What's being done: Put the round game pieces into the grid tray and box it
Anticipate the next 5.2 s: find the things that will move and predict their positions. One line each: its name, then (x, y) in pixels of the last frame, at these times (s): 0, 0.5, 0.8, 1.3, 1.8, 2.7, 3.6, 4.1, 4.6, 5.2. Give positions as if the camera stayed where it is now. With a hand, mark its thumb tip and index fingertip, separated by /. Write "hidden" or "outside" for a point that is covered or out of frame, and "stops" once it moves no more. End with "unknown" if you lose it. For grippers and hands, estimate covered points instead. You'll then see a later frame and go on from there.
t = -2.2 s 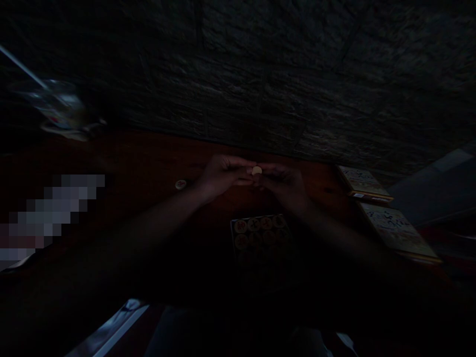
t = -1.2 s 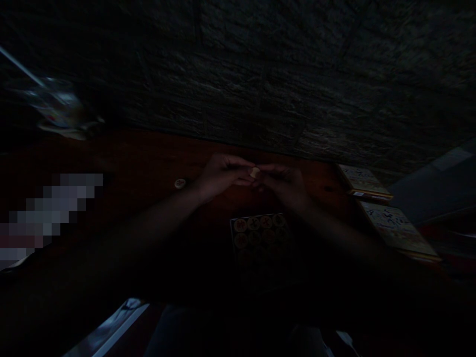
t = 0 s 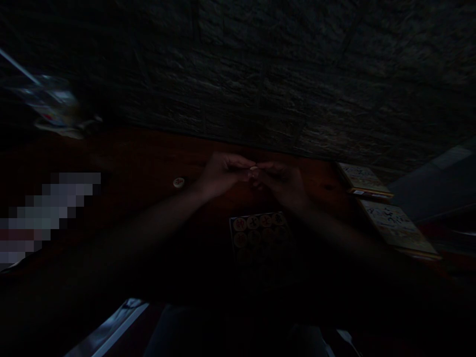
round wooden game piece: (254, 172) (256, 170) (253, 171) (260, 172) (287, 218) (280, 270) stops
round wooden game piece: (178, 182) (178, 182) (178, 182) (178, 182) (178, 182) (178, 182) (178, 182) (178, 182) (205, 155) (240, 119)
left hand: (260, 175)/(257, 168) (261, 167)/(257, 169) (260, 170)/(258, 166) (259, 165)/(258, 162) (270, 183)/(265, 181) (268, 186)/(263, 183) (233, 137)/(234, 143) (190, 164)/(188, 160) (193, 188)/(190, 180) (246, 118)/(244, 114)
right hand: (251, 170)/(253, 169) (250, 175)/(252, 169) (251, 178)/(249, 165) (258, 177)/(256, 169) (287, 220)/(282, 215) (295, 278)/(273, 265) (263, 234)/(260, 242) (257, 173)/(257, 181) (267, 176)/(262, 179) (272, 166)/(269, 175)

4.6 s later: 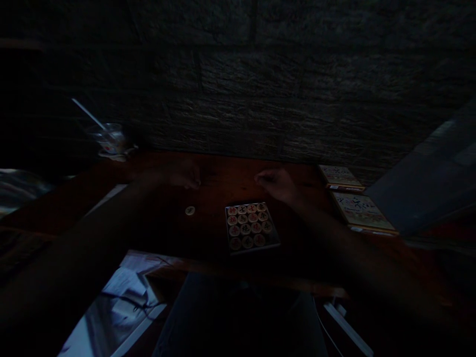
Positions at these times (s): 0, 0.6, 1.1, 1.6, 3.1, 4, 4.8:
round wooden game piece: (207, 166) (229, 140) (251, 176) stops
left hand: (200, 191)/(198, 185) (234, 139)/(232, 136) (255, 177)/(253, 175) (254, 182)/(253, 177) (259, 178)/(257, 178) (255, 185)/(255, 175) (254, 180)/(255, 173)
right hand: (256, 179)/(253, 182) (257, 170)/(257, 178) (247, 176)/(251, 176) (247, 176)/(250, 176) (245, 172)/(251, 181) (246, 175)/(251, 181) (246, 178)/(249, 176)

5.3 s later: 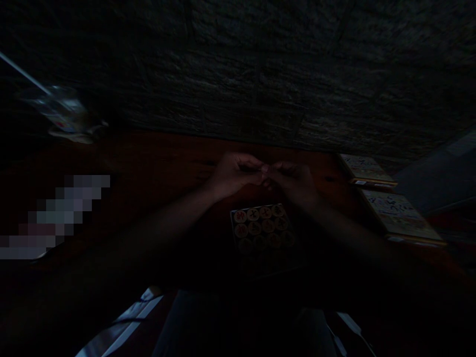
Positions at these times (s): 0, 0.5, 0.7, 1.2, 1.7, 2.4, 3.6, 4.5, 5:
left hand: (270, 178)/(268, 171) (272, 168)/(269, 163) (272, 173)/(269, 162) (270, 178)/(271, 167) (270, 165)/(268, 161) (271, 166)/(267, 162) (269, 164)/(267, 163) (273, 171)/(267, 166) (270, 166)/(267, 166)
right hand: (258, 167)/(263, 176) (260, 167)/(263, 170) (259, 169)/(263, 168) (258, 168)/(264, 173) (263, 165)/(264, 163) (261, 172)/(262, 164) (259, 172)/(259, 162) (266, 162)/(264, 168) (261, 169)/(263, 166)

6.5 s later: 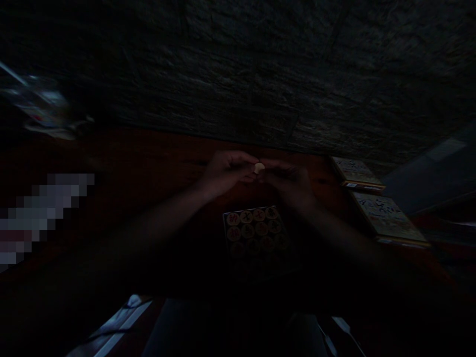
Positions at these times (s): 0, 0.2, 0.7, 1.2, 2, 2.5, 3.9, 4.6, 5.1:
round wooden game piece: (260, 168) (259, 167) (259, 166) (258, 167) (265, 170) (287, 210) (287, 255) hidden hidden
left hand: (264, 168)/(260, 165) (261, 176)/(260, 164) (264, 168)/(260, 162) (268, 166)/(266, 166) (255, 156)/(257, 161) (255, 155)/(257, 162) (256, 156)/(255, 163) (242, 117)/(253, 132) (189, 86)/(208, 103)
right hand: (257, 173)/(258, 163) (255, 174)/(258, 163) (256, 172)/(259, 164) (257, 176)/(255, 164) (260, 173)/(260, 167) (293, 221)/(281, 209) (312, 284)/(294, 280) (271, 236)/(261, 244) (172, 220)/(174, 224)

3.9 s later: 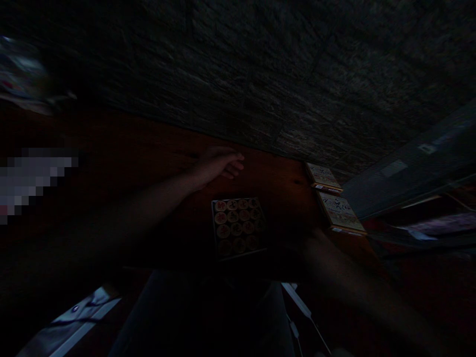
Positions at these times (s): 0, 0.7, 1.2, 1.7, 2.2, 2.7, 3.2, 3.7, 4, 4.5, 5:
round wooden game piece: hidden hidden (167, 199) (250, 158) (248, 169) stops
left hand: (244, 154)/(243, 160) (236, 118)/(244, 133) (192, 83)/(206, 101) (229, 129)/(234, 137) (251, 170)/(250, 170) (249, 171)/(248, 173) (249, 168)/(247, 168) (248, 176)/(248, 172) (249, 175)/(247, 172) (248, 168)/(248, 165) (251, 169)/(250, 167)
right hand: (281, 261)/(267, 258) (252, 218)/(244, 224) (162, 205)/(163, 208) (246, 156)/(244, 160) (247, 166)/(249, 166) (244, 164)/(246, 171) (243, 166)/(244, 170) (241, 166)/(245, 175) (240, 165)/(245, 177) (243, 165)/(246, 166) (241, 173)/(246, 167)

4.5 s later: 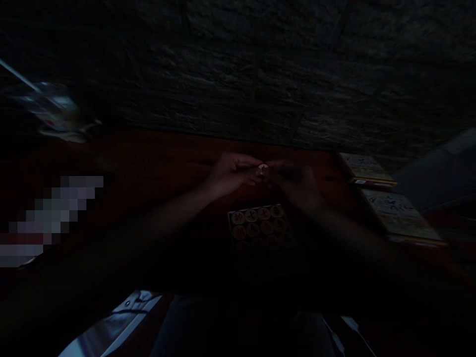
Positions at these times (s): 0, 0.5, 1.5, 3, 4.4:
left hand: (266, 170)/(266, 166) (269, 171)/(268, 168) (270, 186)/(268, 176) (268, 183)/(262, 176) (266, 168)/(265, 166)
right hand: (260, 168)/(263, 168) (257, 177)/(263, 169) (253, 174)/(265, 178) (253, 172)/(262, 181) (262, 166)/(264, 176)

